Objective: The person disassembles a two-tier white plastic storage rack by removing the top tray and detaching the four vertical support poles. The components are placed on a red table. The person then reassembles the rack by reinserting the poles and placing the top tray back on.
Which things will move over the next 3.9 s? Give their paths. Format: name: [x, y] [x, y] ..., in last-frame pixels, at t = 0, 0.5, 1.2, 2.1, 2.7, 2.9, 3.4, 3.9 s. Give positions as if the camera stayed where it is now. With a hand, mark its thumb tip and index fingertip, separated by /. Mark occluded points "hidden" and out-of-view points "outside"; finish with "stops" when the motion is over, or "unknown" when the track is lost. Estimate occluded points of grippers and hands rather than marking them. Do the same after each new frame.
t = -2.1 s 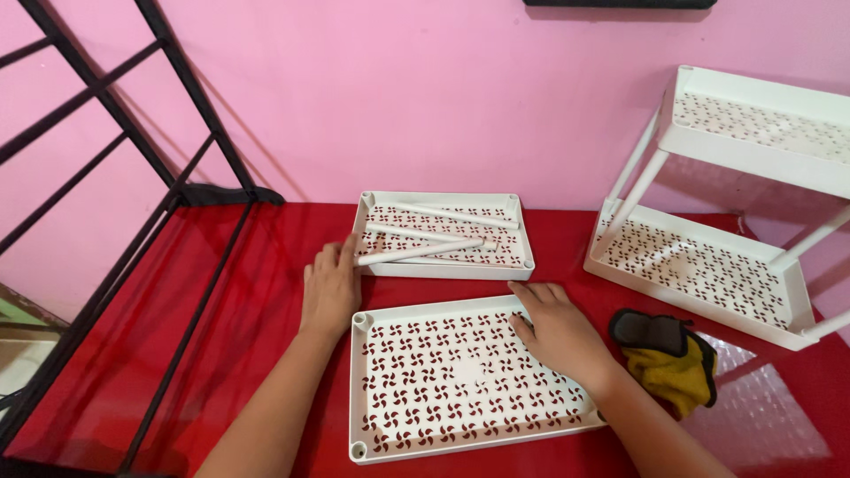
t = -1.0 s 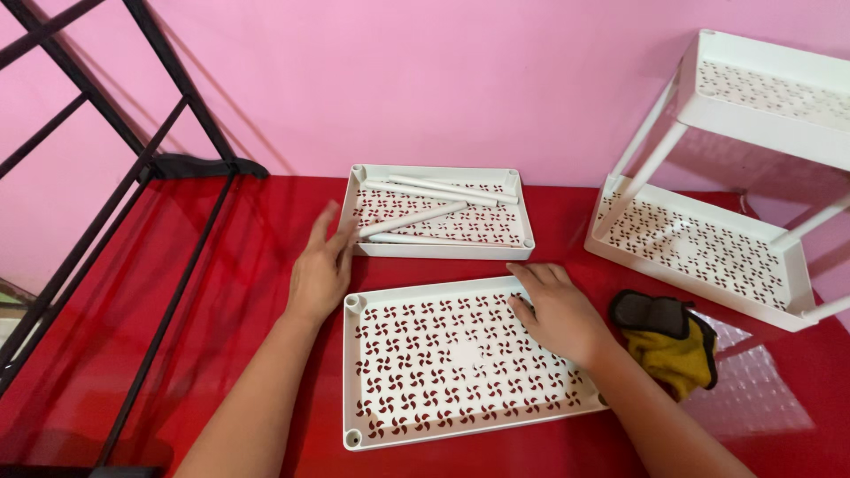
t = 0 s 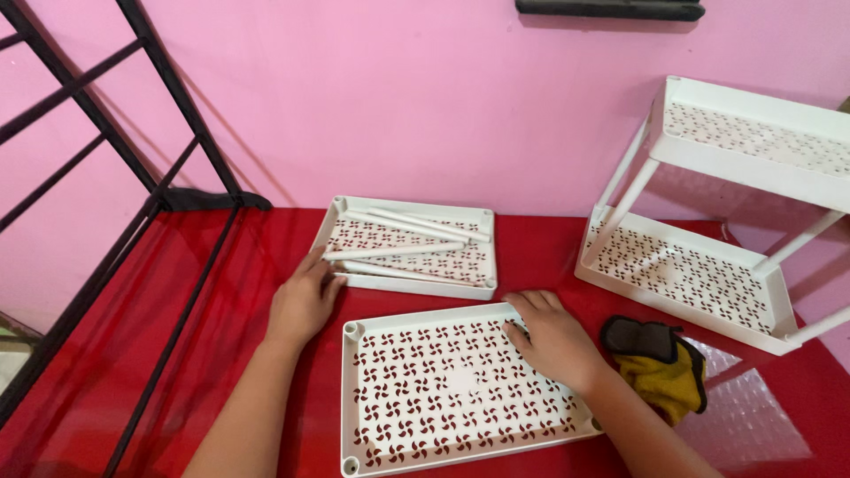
white perforated tray holding loose poles: [405, 247] [383, 243] stops
white plastic pole: [394, 251] [379, 244] stops
white perforated tray: [461, 384] [522, 398] [567, 351] [540, 291] [551, 278] [549, 277] [538, 282] [576, 299]
white perforated rack tray: [757, 139] [757, 139] [757, 139] [757, 139] outside outside [841, 169] outside
white perforated tray with four upright poles: [681, 276] [681, 276] [681, 276] [681, 276] [695, 294] stops
left hand: [341, 280]/[332, 273] [329, 274]/[319, 269] [383, 300]/[386, 287] [443, 314]/[443, 291] [509, 353]/[515, 334] [511, 348]/[512, 332] [514, 356]/[517, 342] [589, 359]/[578, 311]
right hand: [508, 327]/[510, 296] [591, 343]/[597, 344] [657, 382]/[642, 352] [651, 303]/[663, 296] [671, 312]/[684, 325] [636, 331]/[636, 321] [626, 326]/[628, 312] [616, 325]/[612, 305]

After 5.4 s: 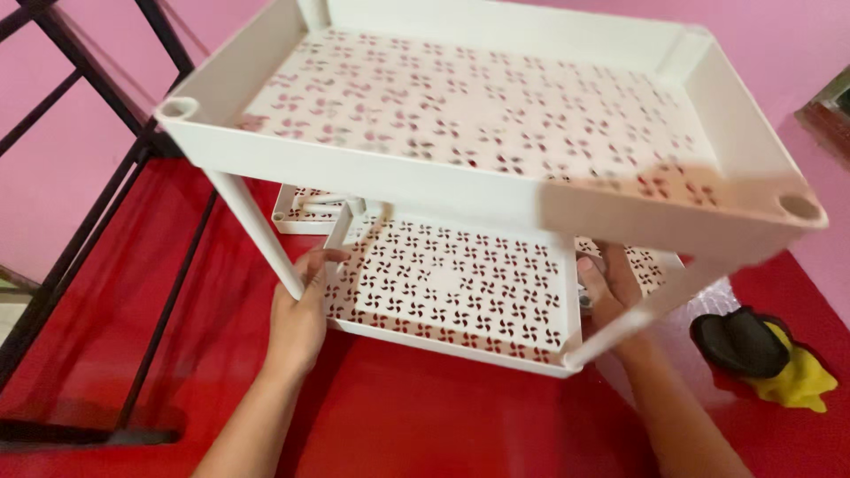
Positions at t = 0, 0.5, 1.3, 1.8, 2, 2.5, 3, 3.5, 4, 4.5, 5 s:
white perforated rack tray: [478, 122] [509, 153] [439, 169] [436, 119] [440, 123] [416, 132] [369, 149] [365, 149] [363, 146] [366, 139] [369, 138]
white perforated tray with four upright poles: [449, 283] [440, 312] [430, 306] [428, 295] [437, 299] [424, 301] [380, 297] [371, 300] stops
left hand: [323, 262]/[344, 261] [346, 314]/[338, 268] [261, 271]/[295, 265] [273, 250]/[310, 245] [197, 203]/[161, 156] [522, 237]/[536, 176] [536, 241]/[561, 193] [542, 246]/[554, 196] [538, 237]/[556, 194] [535, 234]/[562, 176] [531, 234]/[555, 183]
right hand: [573, 264]/[570, 248] [558, 271]/[561, 259] [645, 260]/[596, 260] [645, 178]/[599, 197] [657, 177]/[608, 198] [638, 190]/[590, 206] [565, 240]/[524, 222] [566, 244]/[529, 206] [568, 244]/[529, 210] [571, 233]/[531, 252] [599, 233]/[541, 265]

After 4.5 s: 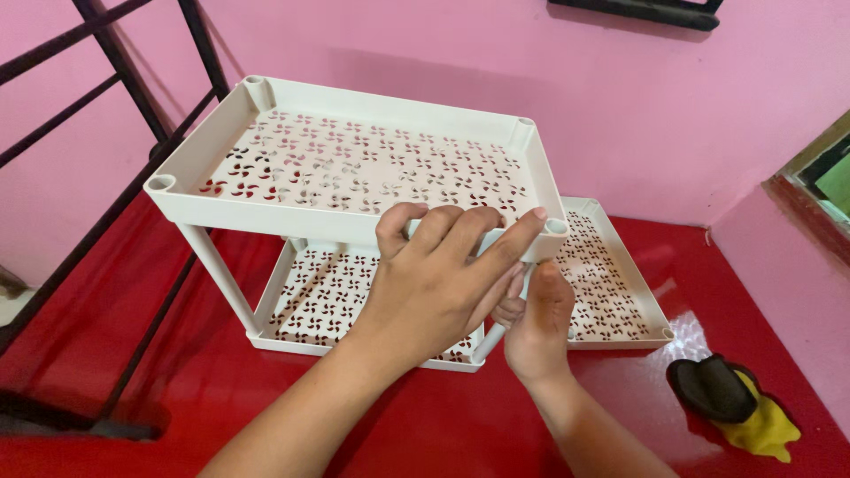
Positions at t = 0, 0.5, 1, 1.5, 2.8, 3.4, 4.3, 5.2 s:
white perforated rack tray: [376, 170] [378, 170] [374, 182] [385, 204] [393, 203] [401, 186] [428, 204] [475, 180]
white perforated tray with four upright poles: [361, 305] [361, 305] [345, 316] [357, 343] [369, 352] [359, 323] [375, 343] [407, 337]
left hand: [513, 263]/[537, 215] [510, 263]/[531, 221] [513, 273]/[490, 275] [503, 302]/[465, 305] [511, 321]/[469, 299] [508, 305]/[514, 258] [312, 288]/[289, 200] [354, 276]/[333, 255]
right hand: [548, 268]/[513, 283] [571, 269]/[520, 294] [574, 224]/[563, 203] [559, 228]/[531, 214] [533, 240]/[523, 234] [594, 318]/[593, 268] [587, 251]/[602, 242] [354, 280]/[345, 240]

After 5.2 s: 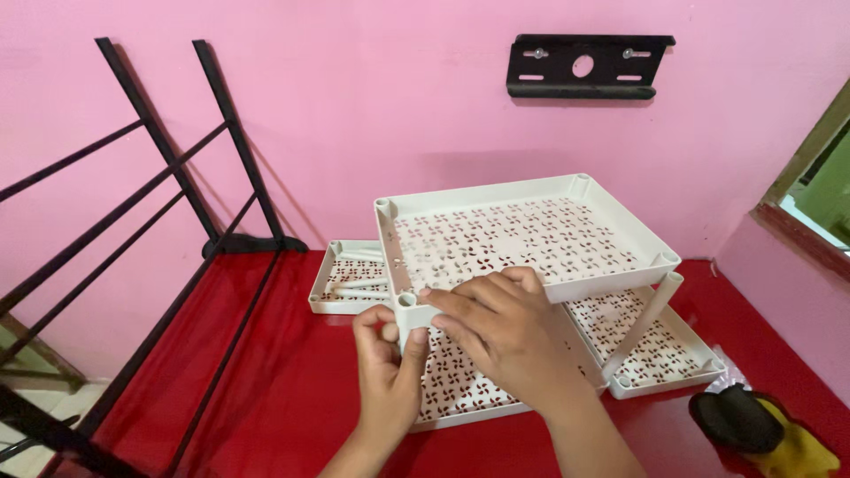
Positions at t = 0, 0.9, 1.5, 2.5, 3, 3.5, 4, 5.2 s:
white perforated rack tray: [511, 243] [483, 260] [487, 257] [471, 256] [473, 256] [468, 254] [470, 252] [455, 251]
white perforated tray with four upright poles: [478, 372] [489, 364] [492, 361] [448, 377] [442, 376] [443, 377] [451, 377] [461, 363]
left hand: [422, 331]/[401, 316] [395, 355]/[403, 340] [394, 354]/[400, 338] [376, 351]/[398, 367] [338, 260]/[335, 242] [336, 232]/[368, 243] [341, 250]/[369, 240] [382, 242]/[366, 210]
right hand: [433, 328]/[425, 297] [399, 353]/[369, 328] [403, 350]/[373, 323] [417, 347]/[402, 312] [417, 354]/[402, 322] [415, 356]/[406, 316] [420, 354]/[408, 308] [524, 296]/[538, 249]

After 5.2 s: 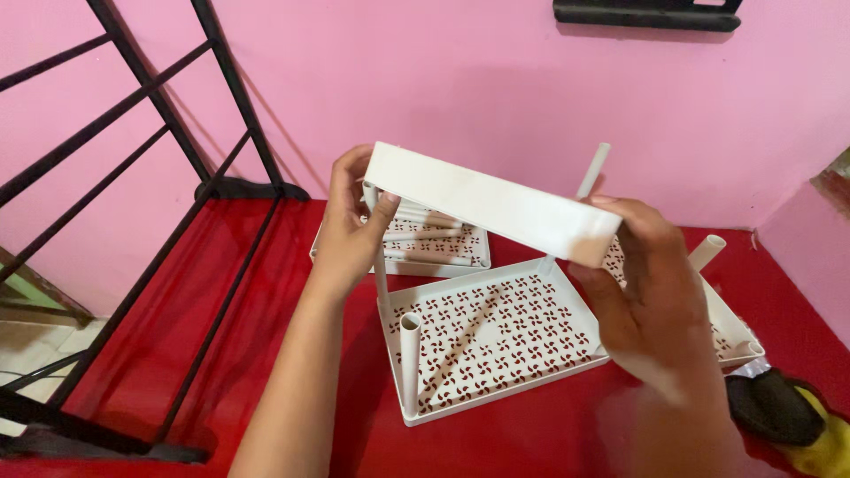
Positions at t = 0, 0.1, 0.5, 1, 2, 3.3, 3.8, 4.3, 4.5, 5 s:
white perforated rack tray: [491, 203] [515, 209] [534, 230] [538, 195] [767, 168] [676, 260] [668, 265] [654, 269] [652, 271] [645, 275]
left hand: [399, 188]/[381, 147] [403, 206]/[379, 135] [423, 240]/[418, 193] [460, 256]/[480, 231] [494, 319]/[511, 267] [472, 316]/[484, 286] stops
right hand: [578, 266]/[606, 208] [608, 255]/[634, 197] [642, 263]/[677, 211] [641, 281]/[652, 202] outside [714, 331]/[714, 318] [700, 337]/[696, 324] [681, 349]/[673, 337] [675, 353]/[672, 340] [625, 365]/[648, 348]

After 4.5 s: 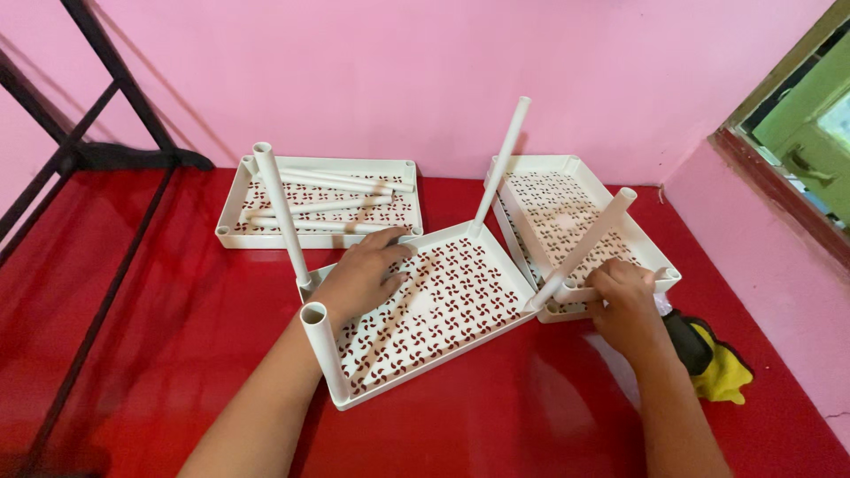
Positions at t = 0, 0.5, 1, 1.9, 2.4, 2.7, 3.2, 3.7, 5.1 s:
white perforated tray with four upright poles: [418, 308] [418, 308] [418, 308] [402, 320] [385, 322] [386, 320] [373, 328] stops
left hand: [401, 280]/[412, 253] [401, 277]/[409, 255] [399, 277]/[409, 254] [383, 265]/[398, 259] [196, 379]/[221, 307] [299, 379]/[297, 373] [464, 396]/[475, 368] [454, 393]/[473, 370] [455, 392]/[471, 368]
right hand: [592, 300]/[589, 289] [549, 316]/[569, 298] [545, 318]/[573, 307] [520, 340]/[525, 322] [502, 344]/[500, 330] [503, 345]/[500, 331] [491, 376]/[490, 365] [496, 392]/[495, 373] [498, 380]/[487, 363]

